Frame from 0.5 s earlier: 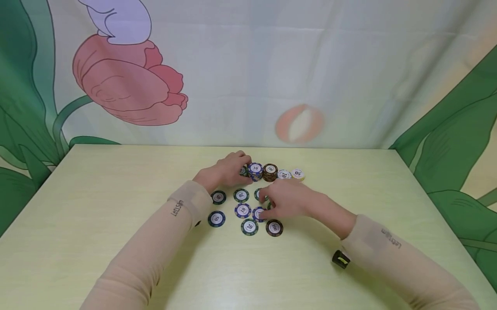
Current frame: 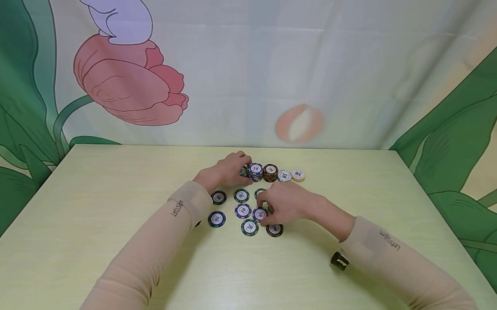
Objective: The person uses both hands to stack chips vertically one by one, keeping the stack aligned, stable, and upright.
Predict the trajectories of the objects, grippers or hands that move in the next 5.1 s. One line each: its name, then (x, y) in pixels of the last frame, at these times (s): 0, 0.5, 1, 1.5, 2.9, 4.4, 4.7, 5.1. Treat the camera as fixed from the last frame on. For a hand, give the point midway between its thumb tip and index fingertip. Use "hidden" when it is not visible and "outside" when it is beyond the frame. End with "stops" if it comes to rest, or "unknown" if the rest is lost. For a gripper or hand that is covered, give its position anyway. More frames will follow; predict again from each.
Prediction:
purple poker chip: (260, 214) (260, 214) (262, 204) (262, 191) (257, 171) stops
right hand: (254, 210) (255, 209) (255, 199) (256, 187) (252, 170) (253, 170) (253, 169) (256, 174)

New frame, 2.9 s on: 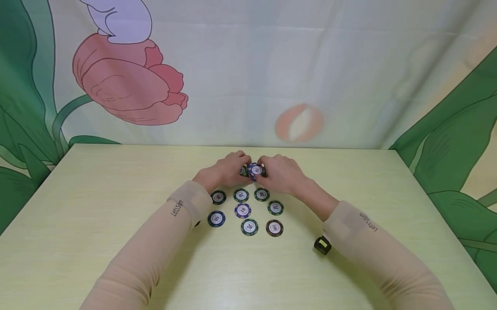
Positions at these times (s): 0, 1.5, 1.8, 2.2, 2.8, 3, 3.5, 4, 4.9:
brown poker chip: (274, 228) (274, 228) (274, 228) (274, 228) (274, 228) (274, 228) (274, 228) (278, 225) (293, 206)
left hand: (246, 172) (246, 171) (246, 171) (246, 171) (247, 170) (247, 170) (254, 170) (259, 171) (259, 170)
right hand: (252, 170) (253, 169) (253, 169) (256, 174) (268, 189) (272, 198) (275, 217) (279, 215) (285, 199)

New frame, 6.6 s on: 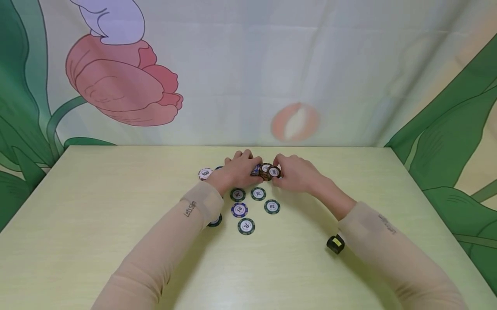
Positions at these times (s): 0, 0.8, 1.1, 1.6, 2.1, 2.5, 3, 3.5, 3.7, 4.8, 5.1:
purple poker chip: (239, 209) (239, 209) (239, 209) (239, 209) (239, 209) (239, 209) (239, 209) (239, 209) (239, 209) (250, 208) (250, 208)
left hand: (256, 170) (256, 171) (256, 171) (256, 171) (256, 170) (255, 170) (254, 167) (244, 167) stops
right hand: (267, 172) (263, 168) (265, 167) (264, 169) (263, 169) (263, 169) (264, 168) (265, 181) (263, 185) (250, 205) (247, 204)

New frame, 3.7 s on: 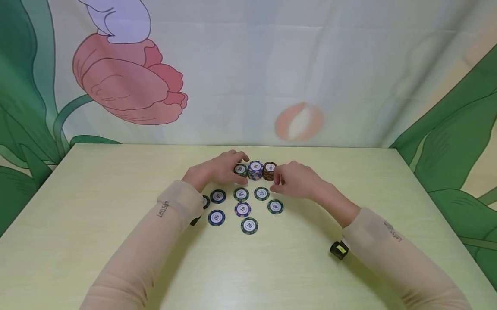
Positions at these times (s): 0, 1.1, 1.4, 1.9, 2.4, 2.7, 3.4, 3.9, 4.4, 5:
purple poker chip: (243, 209) (253, 208) (254, 208) (253, 208) (254, 208) (257, 199) (261, 172) (259, 169) stops
right hand: (266, 185) (253, 205) (250, 204) (250, 203) (251, 203) (253, 195) (258, 171) (255, 169) stops

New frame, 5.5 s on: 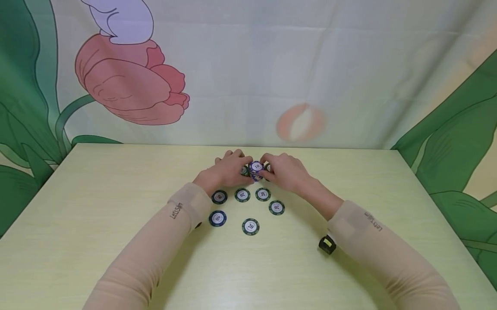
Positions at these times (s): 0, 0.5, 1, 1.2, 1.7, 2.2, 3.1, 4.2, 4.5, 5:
green poker chip: (276, 208) (276, 208) (276, 208) (276, 207) (275, 207) (266, 204) (261, 202) (255, 204) (255, 198) (247, 184)
green poker chip: (263, 195) (263, 195) (263, 195) (263, 195) (256, 196) (254, 195) (252, 191) (243, 192) stops
green poker chip: (242, 195) (242, 195) (242, 195) (242, 195) (241, 194) (230, 199) stops
left hand: (248, 169) (247, 170) (239, 171) (236, 171) stops
right hand: (254, 167) (265, 182) (267, 199) (265, 197) (258, 197) (255, 193) (254, 195) (251, 200) (249, 194) (244, 181)

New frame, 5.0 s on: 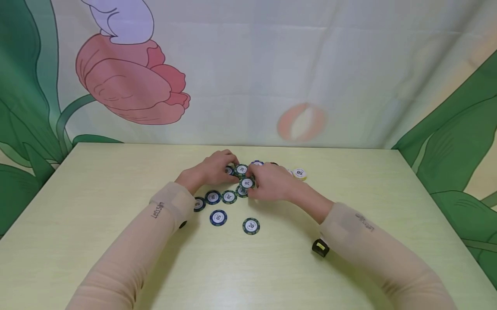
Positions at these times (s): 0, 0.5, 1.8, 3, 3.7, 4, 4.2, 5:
green poker chip: (247, 183) (244, 177) (242, 170) stops
left hand: (234, 171) (233, 172) (233, 172) (233, 171) (231, 169) (229, 169) (227, 175) (247, 219)
right hand: (244, 181) (241, 176) (241, 172) stops

